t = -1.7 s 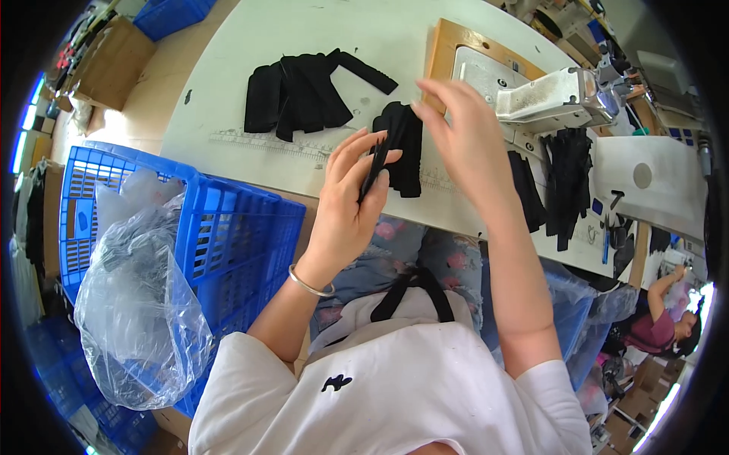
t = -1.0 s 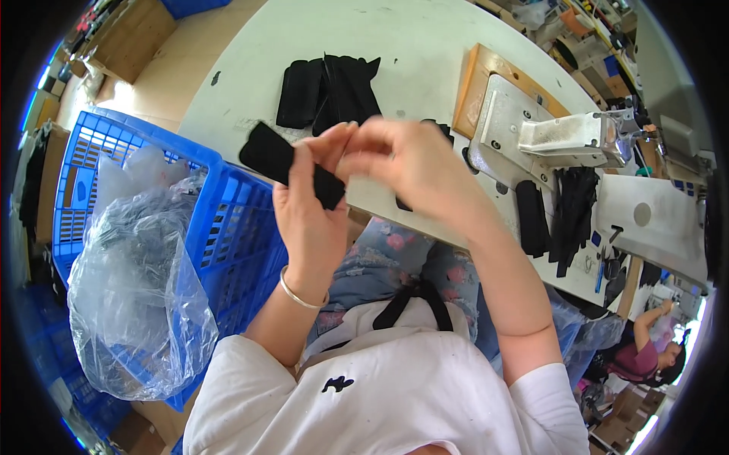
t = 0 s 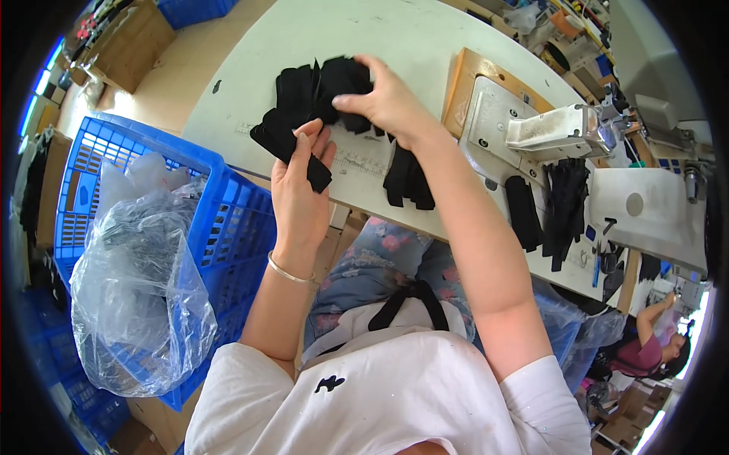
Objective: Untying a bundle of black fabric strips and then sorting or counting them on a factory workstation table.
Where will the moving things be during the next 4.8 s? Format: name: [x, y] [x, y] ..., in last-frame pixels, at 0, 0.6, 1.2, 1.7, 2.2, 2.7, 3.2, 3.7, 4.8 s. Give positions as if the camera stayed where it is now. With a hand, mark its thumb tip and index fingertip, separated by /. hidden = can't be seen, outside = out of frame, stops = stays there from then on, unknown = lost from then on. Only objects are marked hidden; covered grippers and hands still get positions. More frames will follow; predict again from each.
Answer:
bundle of black fabric strips: [346, 93] [360, 145] [445, 204] [477, 220] [486, 234] [494, 249] [444, 225] [432, 225] [469, 246]
narrow black fabric strip: hidden hidden hidden hidden hidden [498, 306] [430, 271] [439, 263] [552, 272]
left hand: [298, 133]/[318, 125] [343, 142]/[377, 140] [469, 229]/[472, 206] [492, 245]/[496, 228] [492, 242]/[495, 257] [498, 247]/[501, 262] [441, 229]/[463, 229] [426, 232]/[454, 225] [473, 257]/[482, 246]
right hand: [341, 100]/[362, 58] [374, 168]/[362, 95] [531, 205]/[498, 173] [549, 230]/[517, 217] [520, 265]/[515, 251] [516, 251]/[516, 261] [425, 281]/[433, 261] [449, 282]/[445, 280] [563, 291]/[571, 280]

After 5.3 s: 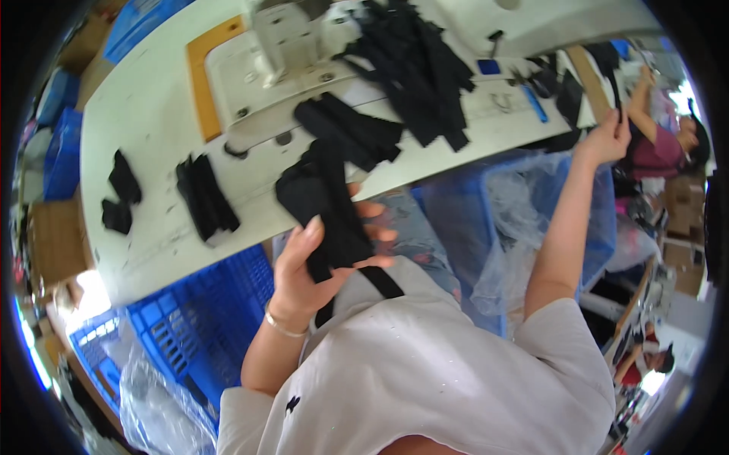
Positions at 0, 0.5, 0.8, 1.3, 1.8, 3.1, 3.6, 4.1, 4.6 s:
bundle of black fabric strips: [325, 207] [329, 211] [333, 209] [298, 223] [309, 211] [329, 217] stops
left hand: [306, 223]/[352, 187] [336, 231]/[364, 181] [364, 245]/[367, 195] [346, 238]/[324, 196] [327, 226]/[336, 195] [341, 241]/[355, 206] [357, 249]/[345, 201] [334, 232]/[348, 210] [336, 235]/[347, 224]
right hand: [612, 107]/[618, 104] [509, 120]/[508, 95] [375, 165]/[371, 153] [389, 255]/[398, 260] [378, 195]/[384, 180] [343, 203]/[338, 175] [346, 204]/[324, 143] [354, 178]/[343, 138] [332, 214]/[323, 174]

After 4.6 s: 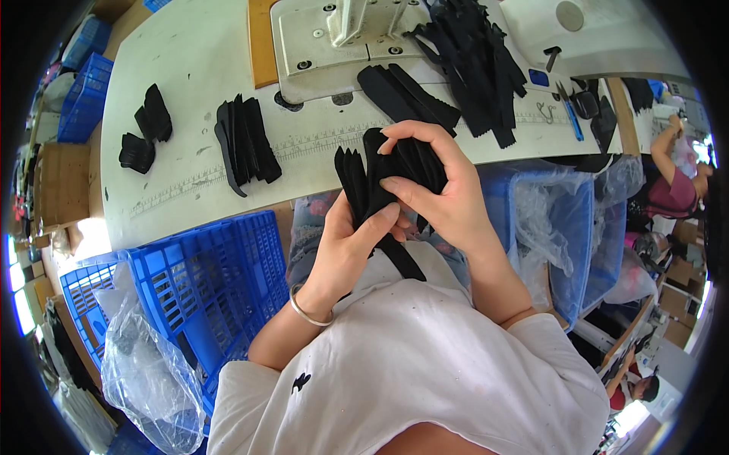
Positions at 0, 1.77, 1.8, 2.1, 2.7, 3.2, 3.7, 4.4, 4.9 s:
bundle of black fabric strips: [390, 180] [405, 183] [404, 183] [385, 200] [357, 179] stops
left hand: [387, 202]/[397, 193] [406, 208]/[416, 201] [401, 203]/[410, 189] [416, 238]/[413, 198] [398, 207]/[393, 188] [392, 202]/[391, 184] [390, 202]/[386, 184] [386, 207]/[383, 188] [383, 211]/[382, 186]
right hand: [391, 178]/[392, 135] [415, 163]/[410, 114] [418, 161]/[414, 113] [377, 195]/[371, 141] [391, 193]/[399, 123] [409, 172]/[406, 146] [395, 169]/[398, 154] [391, 177]/[391, 160] [385, 182]/[387, 169]

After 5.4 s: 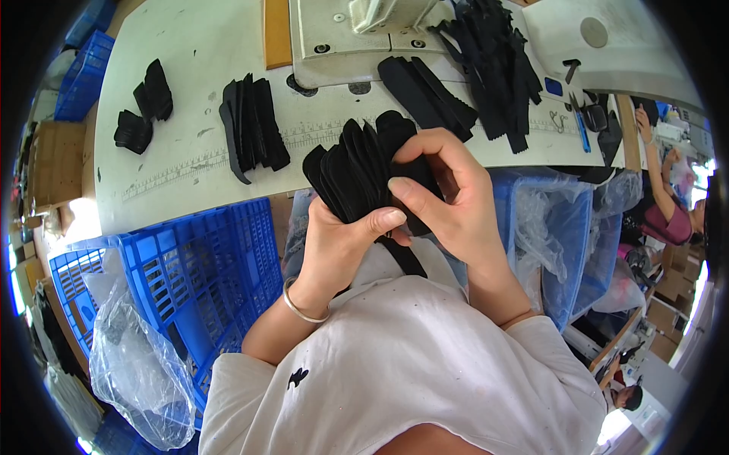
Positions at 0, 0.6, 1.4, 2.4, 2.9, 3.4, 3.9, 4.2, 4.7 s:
left hand: [400, 210]/[397, 183] [403, 210]/[395, 181] [391, 202]/[396, 182] [401, 206]/[391, 181] [407, 211]/[388, 187] [407, 212]/[386, 188] [408, 213]/[386, 190] [410, 213]/[385, 186] [406, 214]/[379, 188]
right hand: [393, 185]/[402, 163] [401, 176]/[402, 159] [404, 177]/[405, 160] [404, 165]/[419, 136] [392, 184]/[397, 157] [389, 187]/[392, 167] [392, 186]/[390, 169] [389, 182]/[391, 160] [382, 191]/[387, 159]

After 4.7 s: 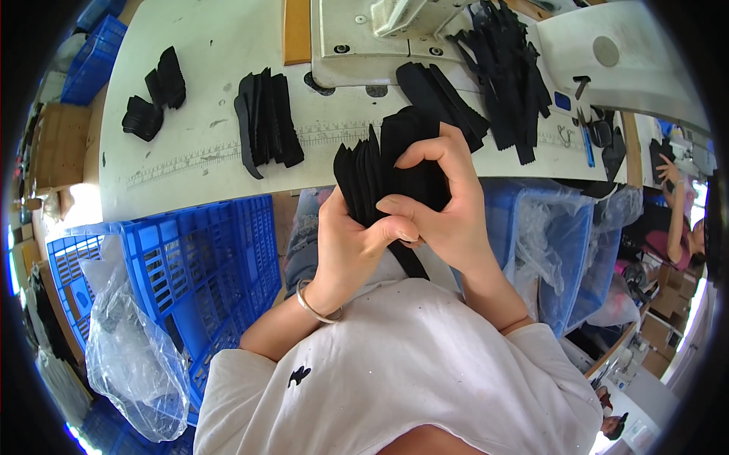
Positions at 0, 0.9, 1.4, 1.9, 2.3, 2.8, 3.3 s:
bundle of black fabric strips: [392, 168] [404, 169] [402, 167] [401, 166] [403, 166] [396, 168] [172, 173]
left hand: [420, 218]/[393, 191] [427, 227]/[396, 173] [426, 231]/[400, 176] [422, 233]/[397, 176] [421, 225]/[399, 172] [369, 185]/[393, 180] [179, 222]/[194, 199]
right hand: [395, 194]/[403, 163] [393, 198]/[402, 173] [389, 202]/[401, 175] [390, 202]/[404, 173] [399, 193]/[403, 176] [397, 185]/[408, 151] [187, 182]/[149, 132]

